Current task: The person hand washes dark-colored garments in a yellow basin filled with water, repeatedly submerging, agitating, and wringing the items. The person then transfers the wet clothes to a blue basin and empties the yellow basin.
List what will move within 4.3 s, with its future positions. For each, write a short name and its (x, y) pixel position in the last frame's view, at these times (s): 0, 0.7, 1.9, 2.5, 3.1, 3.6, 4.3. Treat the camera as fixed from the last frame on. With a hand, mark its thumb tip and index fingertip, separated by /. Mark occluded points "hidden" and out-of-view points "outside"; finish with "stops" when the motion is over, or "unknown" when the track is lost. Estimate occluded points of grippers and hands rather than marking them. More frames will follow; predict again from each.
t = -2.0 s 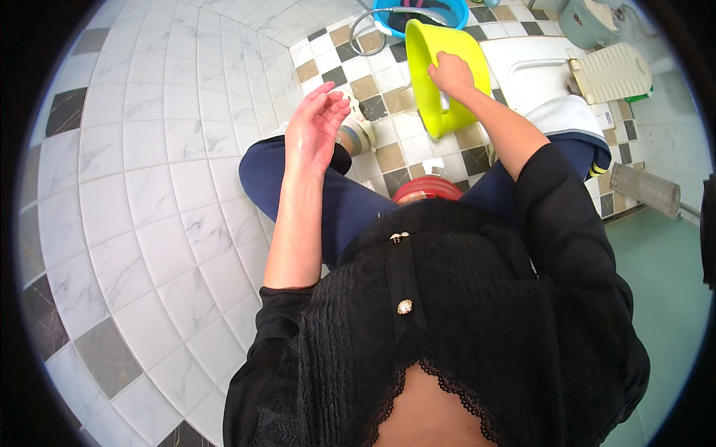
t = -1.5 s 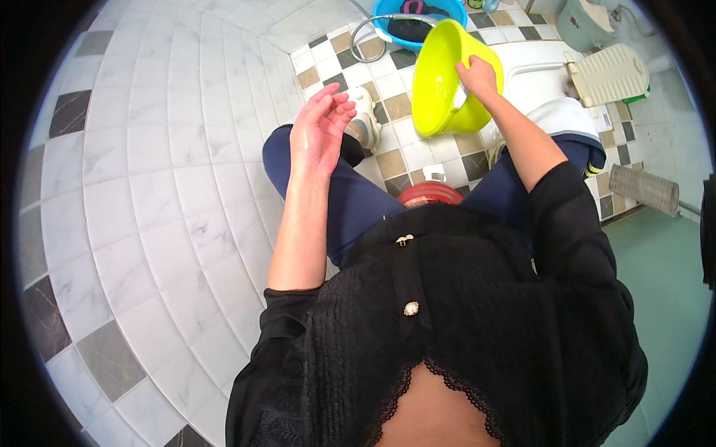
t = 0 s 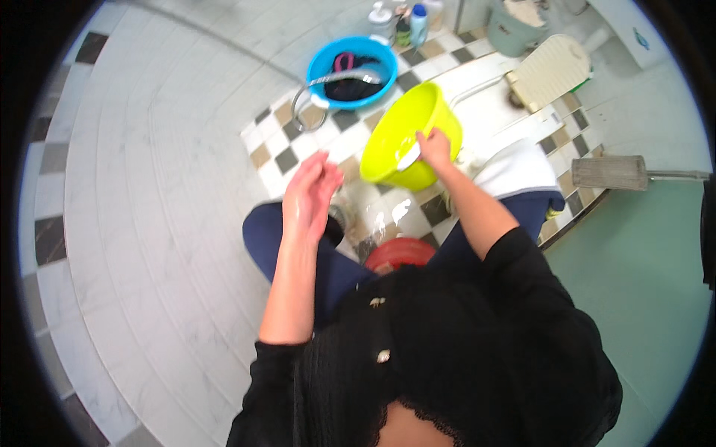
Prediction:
yellow-green plastic basin: (409, 136) (404, 137) (428, 94) (380, 109) (379, 127) (379, 125) (378, 131)
left hand: (312, 165)/(321, 156) (313, 179)/(321, 170) (305, 163)/(314, 155) (312, 158)/(323, 163) (323, 168)/(329, 171) (320, 166)/(325, 167) (322, 173)/(326, 175)
right hand: (412, 132)/(420, 140) (409, 132)/(417, 140) (468, 60)/(474, 62) (435, 78)/(432, 82) (407, 119)/(407, 126) stops

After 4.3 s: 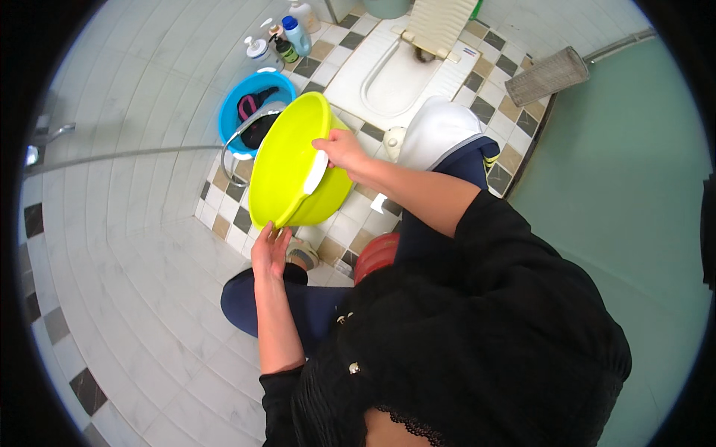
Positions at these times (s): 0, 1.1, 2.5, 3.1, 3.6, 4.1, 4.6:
yellow-green plastic basin: (298, 162) (239, 160) (241, 158) (242, 155) (245, 155) (249, 151) (266, 137)
left hand: (269, 224)/(275, 221) (235, 199)/(234, 190) (229, 196)/(227, 188) (229, 193)/(229, 183) (232, 194)/(229, 186) (233, 190)/(232, 181) (261, 186)/(260, 180)
right hand: (314, 144)/(317, 149) (282, 137)/(282, 136) (279, 120)/(280, 120) (282, 119)/(283, 121) (286, 117)/(284, 118) (291, 117)/(289, 117) (323, 120)/(319, 117)

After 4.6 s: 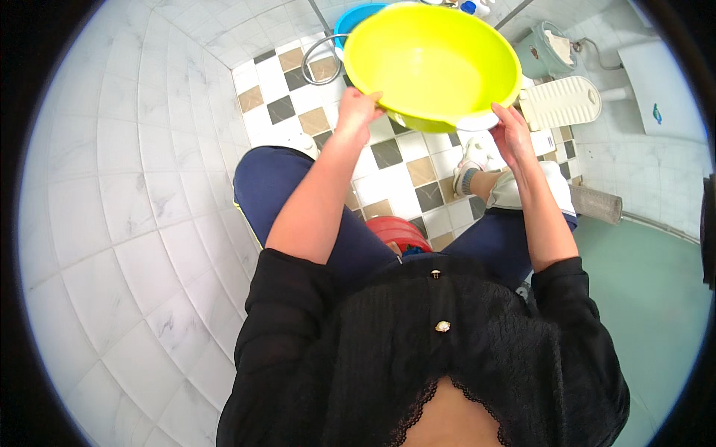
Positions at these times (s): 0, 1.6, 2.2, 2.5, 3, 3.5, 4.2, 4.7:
yellow-green plastic basin: (432, 66) (430, 122) (432, 113) (454, 100) (541, 69) (524, 71) (443, 39) (416, 21)
left hand: (376, 93)/(374, 89) (377, 130)/(362, 125) (374, 138)/(366, 143) (383, 140)/(381, 145) (383, 140)/(385, 145) (391, 137)/(393, 141) (373, 58)/(378, 77) (337, 57)/(343, 63)
right hand: (494, 104)/(486, 98) (453, 127)/(455, 133) (467, 128)/(470, 136) (483, 110)/(485, 121) (528, 78)/(534, 79) (539, 78)/(542, 82) (472, 51)/(468, 54) (439, 33)/(437, 35)

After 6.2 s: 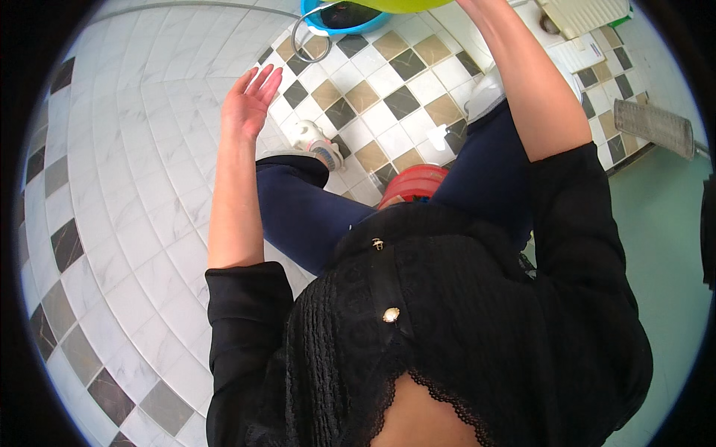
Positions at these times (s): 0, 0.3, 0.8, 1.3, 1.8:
yellow-green plastic basin: (405, 3) outside (390, 42) (395, 74) (390, 79)
left hand: (251, 73)/(259, 70) (264, 79)/(273, 75) (317, 82)/(326, 83) (300, 63)/(313, 61) (286, 51)/(299, 48)
right hand: outside outside (427, 17)/(429, 19) (433, 56)/(431, 57) (441, 100)/(445, 100)

